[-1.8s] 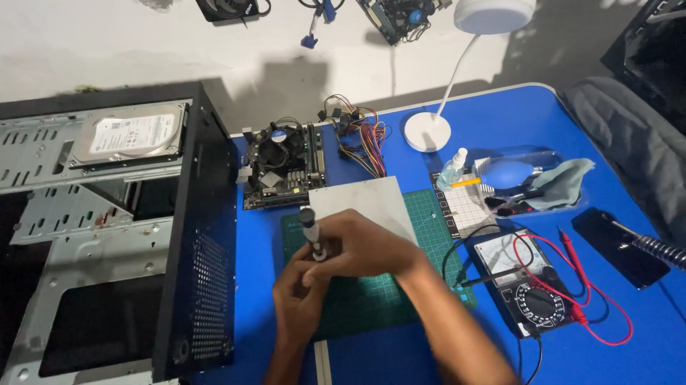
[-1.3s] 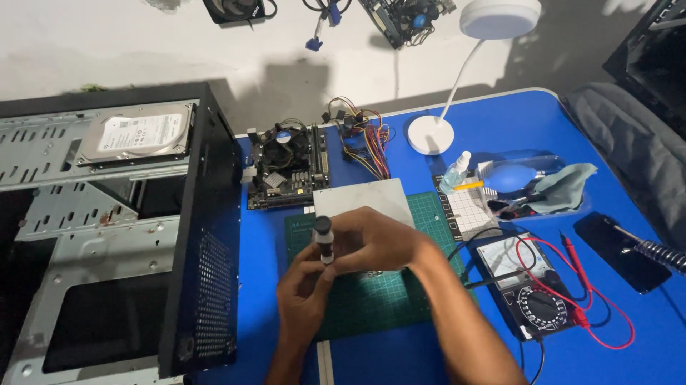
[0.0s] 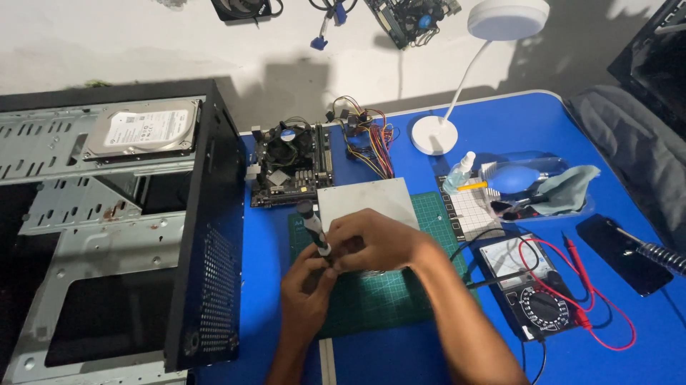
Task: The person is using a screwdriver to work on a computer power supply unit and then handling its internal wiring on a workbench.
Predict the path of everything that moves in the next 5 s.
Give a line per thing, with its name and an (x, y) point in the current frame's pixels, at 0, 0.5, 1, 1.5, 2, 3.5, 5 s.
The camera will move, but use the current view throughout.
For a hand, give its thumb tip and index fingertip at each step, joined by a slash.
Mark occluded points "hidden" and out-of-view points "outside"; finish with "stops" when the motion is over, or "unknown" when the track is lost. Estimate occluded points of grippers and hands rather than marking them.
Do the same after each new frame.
black and silver screwdriver: (316, 233) (328, 228) (331, 229) (328, 235) (328, 229) (335, 223) (332, 229)
left hand: (335, 270)/(339, 262) (337, 270)/(341, 258) (336, 268)/(338, 256) (324, 270)/(337, 261) (338, 271)/(338, 261) (342, 273)/(337, 254) (353, 273)/(335, 234)
right hand: (335, 269)/(328, 263) (333, 271)/(344, 263) (330, 273)/(336, 262) (325, 271)/(323, 262) (331, 269)/(343, 259) (329, 268)/(340, 266) (328, 266)/(352, 267)

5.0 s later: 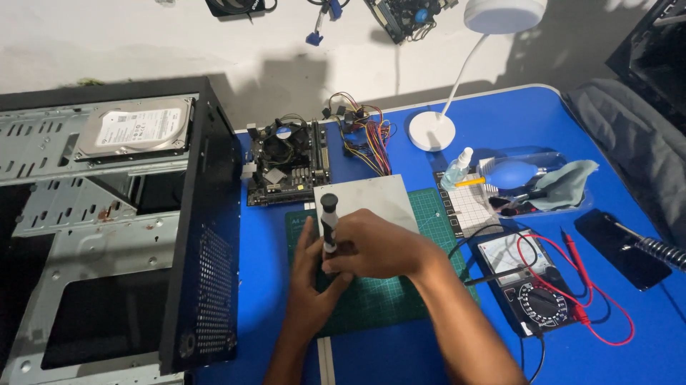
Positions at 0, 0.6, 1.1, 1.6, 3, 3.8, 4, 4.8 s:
black and silver screwdriver: (329, 228) (319, 239) (315, 240) (358, 203) (432, 156) (402, 169) (412, 168) (440, 184)
left hand: (351, 272)/(333, 233) (347, 260)/(340, 231) (346, 261)/(343, 238) (319, 268)/(309, 220) (325, 199)/(318, 178) (345, 207)/(321, 173) (344, 209)/(321, 174) (340, 210)/(321, 175)
right hand: (325, 266)/(349, 266) (323, 271)/(343, 262) (324, 268)/(344, 267) (334, 242)/(342, 245) (377, 175)/(375, 177) (355, 188)/(356, 186) (358, 184)/(358, 180) (403, 158)/(390, 158)

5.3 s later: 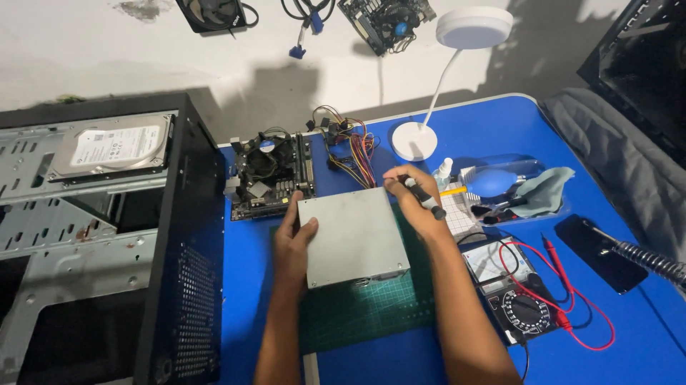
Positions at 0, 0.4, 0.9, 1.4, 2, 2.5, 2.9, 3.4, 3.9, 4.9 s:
left hand: (315, 223)/(296, 192) (306, 221)/(290, 196) (305, 235)/(293, 202) (311, 238)/(295, 202) (308, 240)/(293, 202) (307, 239)/(295, 202) (306, 238)/(295, 203) (307, 240)/(295, 201) (323, 227)/(302, 202) (304, 225)/(295, 197)
right hand: (389, 179)/(383, 174) (381, 182)/(378, 179) (379, 182)/(381, 178) (377, 187)/(380, 179) (376, 193)/(379, 181) (375, 194)/(379, 181) (384, 184)/(387, 179) (384, 189)/(382, 186) (384, 192)/(384, 188) (388, 195)/(388, 183)

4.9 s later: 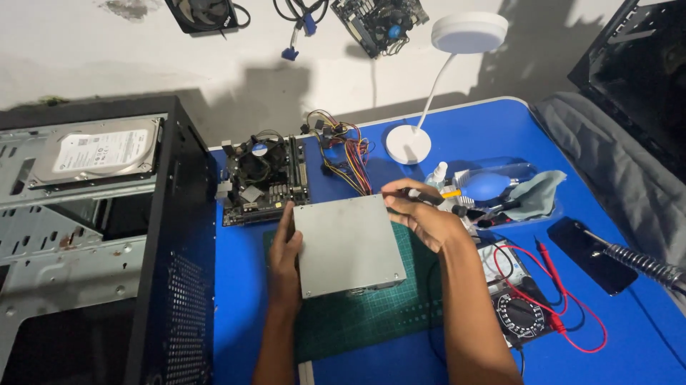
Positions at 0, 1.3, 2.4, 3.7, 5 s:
black and silver screwdriver: (424, 197) (420, 205) (413, 206) (404, 216) (413, 217)
left hand: (297, 232)/(288, 202) (303, 244)/(287, 205) stops
right hand: (382, 199)/(382, 187) (378, 197)/(378, 189) (373, 208)/(379, 194) (386, 213)/(382, 215) (380, 217)/(383, 211)

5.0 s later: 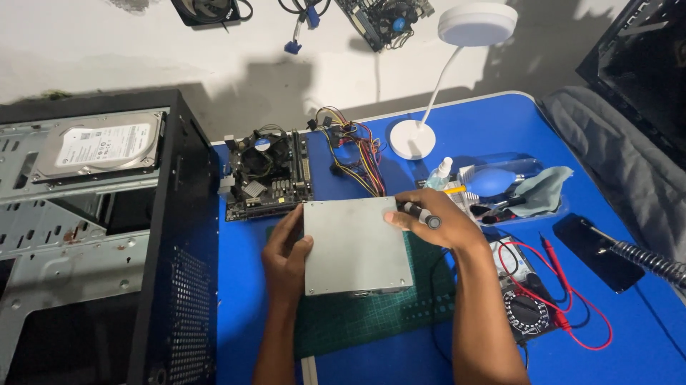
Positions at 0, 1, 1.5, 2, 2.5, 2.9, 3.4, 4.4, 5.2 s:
black and silver screwdriver: (418, 213) (413, 213) (439, 206) (413, 199) (407, 198) (409, 197) (434, 197) (423, 195) (315, 239)
right hand: (385, 213)/(388, 207) (387, 214)/(388, 214) (407, 202)/(407, 217) (417, 214)/(420, 212) (422, 228)/(423, 224) (429, 221)/(429, 215) (444, 220)/(442, 213) (432, 213)/(435, 203) (304, 268)/(303, 267)

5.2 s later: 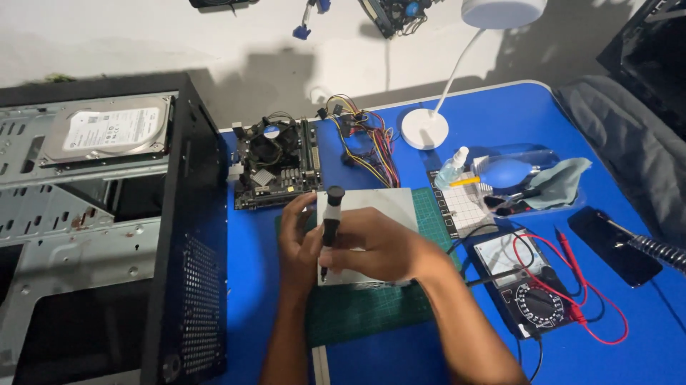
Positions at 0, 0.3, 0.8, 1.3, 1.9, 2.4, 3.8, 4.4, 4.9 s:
black and silver screwdriver: (330, 229) (330, 229) (317, 246) (318, 245) (313, 248) (319, 250) (334, 253) (335, 238) (323, 241)
left hand: (322, 228)/(315, 197) (318, 230)/(313, 197) (317, 232)/(315, 198) (319, 230)/(314, 199) (317, 239)/(316, 204) (323, 284)/(327, 267) (331, 279)/(330, 285) (333, 271)/(337, 279) (333, 272)/(336, 273)
right hand: (319, 258)/(318, 257) (321, 259)/(314, 255) (318, 269)/(309, 267) (318, 266)/(313, 274) (323, 268)/(319, 268) (321, 273)/(318, 263) (328, 286)/(322, 270) (331, 276)/(345, 264) (328, 275)/(329, 264)

